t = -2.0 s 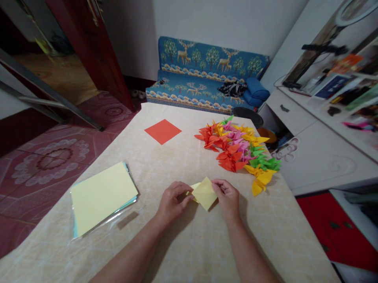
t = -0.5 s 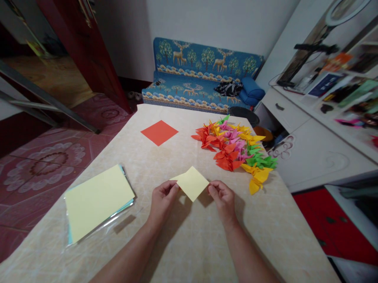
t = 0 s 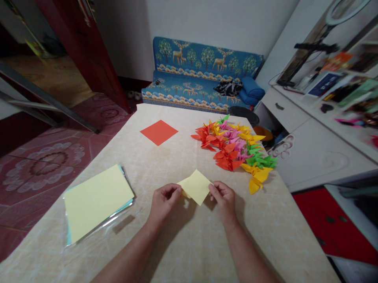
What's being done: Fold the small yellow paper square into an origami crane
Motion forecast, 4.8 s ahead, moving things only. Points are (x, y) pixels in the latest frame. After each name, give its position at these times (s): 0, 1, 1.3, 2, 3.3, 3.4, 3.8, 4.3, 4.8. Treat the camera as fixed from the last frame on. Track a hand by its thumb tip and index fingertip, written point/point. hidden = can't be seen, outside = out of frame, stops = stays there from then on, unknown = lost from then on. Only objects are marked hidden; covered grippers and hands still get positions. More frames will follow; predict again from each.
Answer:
left hand: (181, 189)/(183, 192) (188, 204)/(197, 196) (186, 205)/(197, 199) (185, 205)/(194, 202) (189, 195)/(191, 196) (189, 195)/(191, 197) (190, 196)/(191, 198) (190, 197)/(190, 199) (189, 198)/(199, 196)
right hand: (210, 185)/(211, 193) (211, 194)/(199, 191) (207, 200)/(199, 199) (206, 191)/(204, 193) (208, 191)/(207, 193) (208, 191)/(207, 193) (208, 190)/(206, 192) (208, 189)/(206, 191) (207, 189)/(207, 188)

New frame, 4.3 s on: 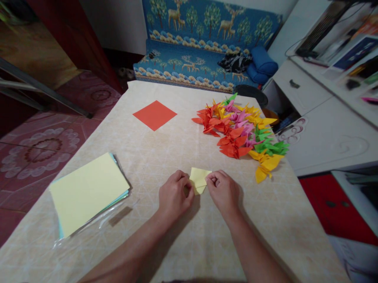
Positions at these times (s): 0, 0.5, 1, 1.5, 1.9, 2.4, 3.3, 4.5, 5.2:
left hand: (191, 188)/(192, 189) (191, 189)/(201, 186) (190, 191)/(197, 192) (189, 190)/(191, 190) (196, 173)/(196, 172) (194, 196)/(191, 187) (191, 187)/(194, 188) (190, 181)/(191, 183) (191, 182)/(198, 179)
right hand: (211, 178)/(209, 180) (211, 178)/(210, 178) (184, 211)/(194, 181) (200, 197)/(211, 174) (204, 197)/(214, 173) (210, 195)/(204, 188) (203, 189)/(204, 193) (203, 186)/(205, 191) (204, 189)/(206, 191)

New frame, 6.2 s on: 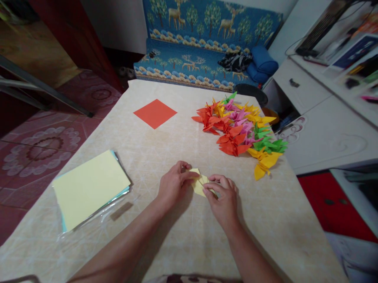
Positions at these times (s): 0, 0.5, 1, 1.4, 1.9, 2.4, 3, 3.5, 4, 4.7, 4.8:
small folded pale yellow paper: (199, 182) (200, 182) (200, 182) (199, 182) (197, 182) (197, 183) (199, 183) (199, 186) (199, 169) (201, 169) (202, 168)
left hand: (191, 179)/(199, 176) (189, 180)/(194, 181) (193, 178)/(193, 179) (192, 178)/(192, 179) (190, 178)/(192, 179) (190, 180)/(196, 176) (193, 178)/(195, 171) (193, 178)/(192, 163) (202, 176)/(199, 174) (206, 177)/(205, 177) (205, 177)/(206, 176)
right hand: (206, 188)/(204, 188) (208, 192)/(209, 191) (210, 189)/(209, 191) (208, 187)/(204, 179) (207, 188)/(197, 177) (205, 187)/(200, 177) (202, 184)/(203, 173) (201, 183)/(205, 181) (200, 168)/(204, 171) (211, 163)/(210, 175) (211, 163)/(210, 172)

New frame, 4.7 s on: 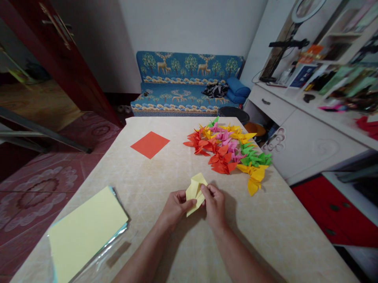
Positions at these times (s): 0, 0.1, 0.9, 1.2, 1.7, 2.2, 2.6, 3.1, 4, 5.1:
small folded pale yellow paper: (196, 193) (196, 192) (200, 194) (200, 194) (199, 194) (196, 205) (194, 205) (196, 194) (194, 197) (202, 187)
left hand: (200, 201)/(200, 200) (199, 200)/(200, 200) (200, 207)/(202, 199) (200, 208)/(203, 198) (201, 204)/(200, 203) (195, 197)/(191, 200) (187, 192)/(190, 203) (196, 196)/(195, 201) (197, 199)/(195, 200) (200, 191)/(197, 196)
right hand: (203, 186)/(205, 197) (203, 185)/(204, 195) (205, 186)/(204, 192) (205, 186)/(203, 190) (203, 187)/(202, 193) (196, 195)/(196, 198) (196, 194)/(196, 197) (194, 193)/(198, 185) (200, 187)/(199, 193) (199, 185)/(203, 181)

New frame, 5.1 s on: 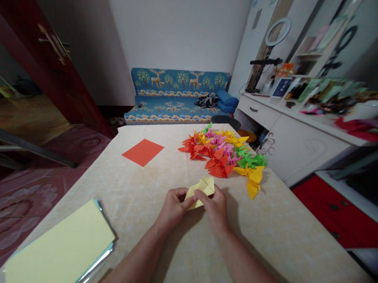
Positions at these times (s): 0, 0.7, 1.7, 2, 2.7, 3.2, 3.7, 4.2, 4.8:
small folded pale yellow paper: (200, 192) (194, 192) (194, 196) (196, 195) (190, 190) (190, 191) (190, 190) (194, 195) (196, 204)
left hand: (199, 197)/(195, 203) (190, 186)/(189, 191) (193, 193)/(189, 177) (191, 192)/(195, 190) (183, 184)/(187, 182) (184, 184)/(188, 182) (183, 184)/(187, 181) (187, 188)/(190, 185) (190, 187)/(200, 191)
right hand: (196, 190)/(200, 185) (203, 187)/(202, 190) (200, 192)/(201, 202) (205, 187)/(203, 198) (205, 194)/(199, 187) (202, 196)/(199, 185) (202, 197)/(200, 185) (200, 201)/(199, 183) (200, 199)/(196, 193)

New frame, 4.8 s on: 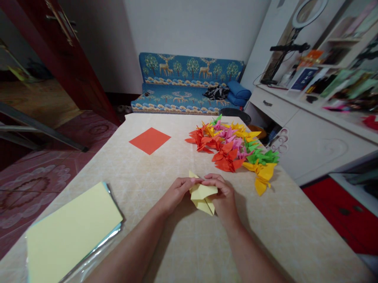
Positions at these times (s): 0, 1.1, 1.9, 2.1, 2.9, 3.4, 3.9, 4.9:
right hand: (206, 191)/(203, 185) (210, 197)/(207, 192) (208, 185)/(209, 190) stops

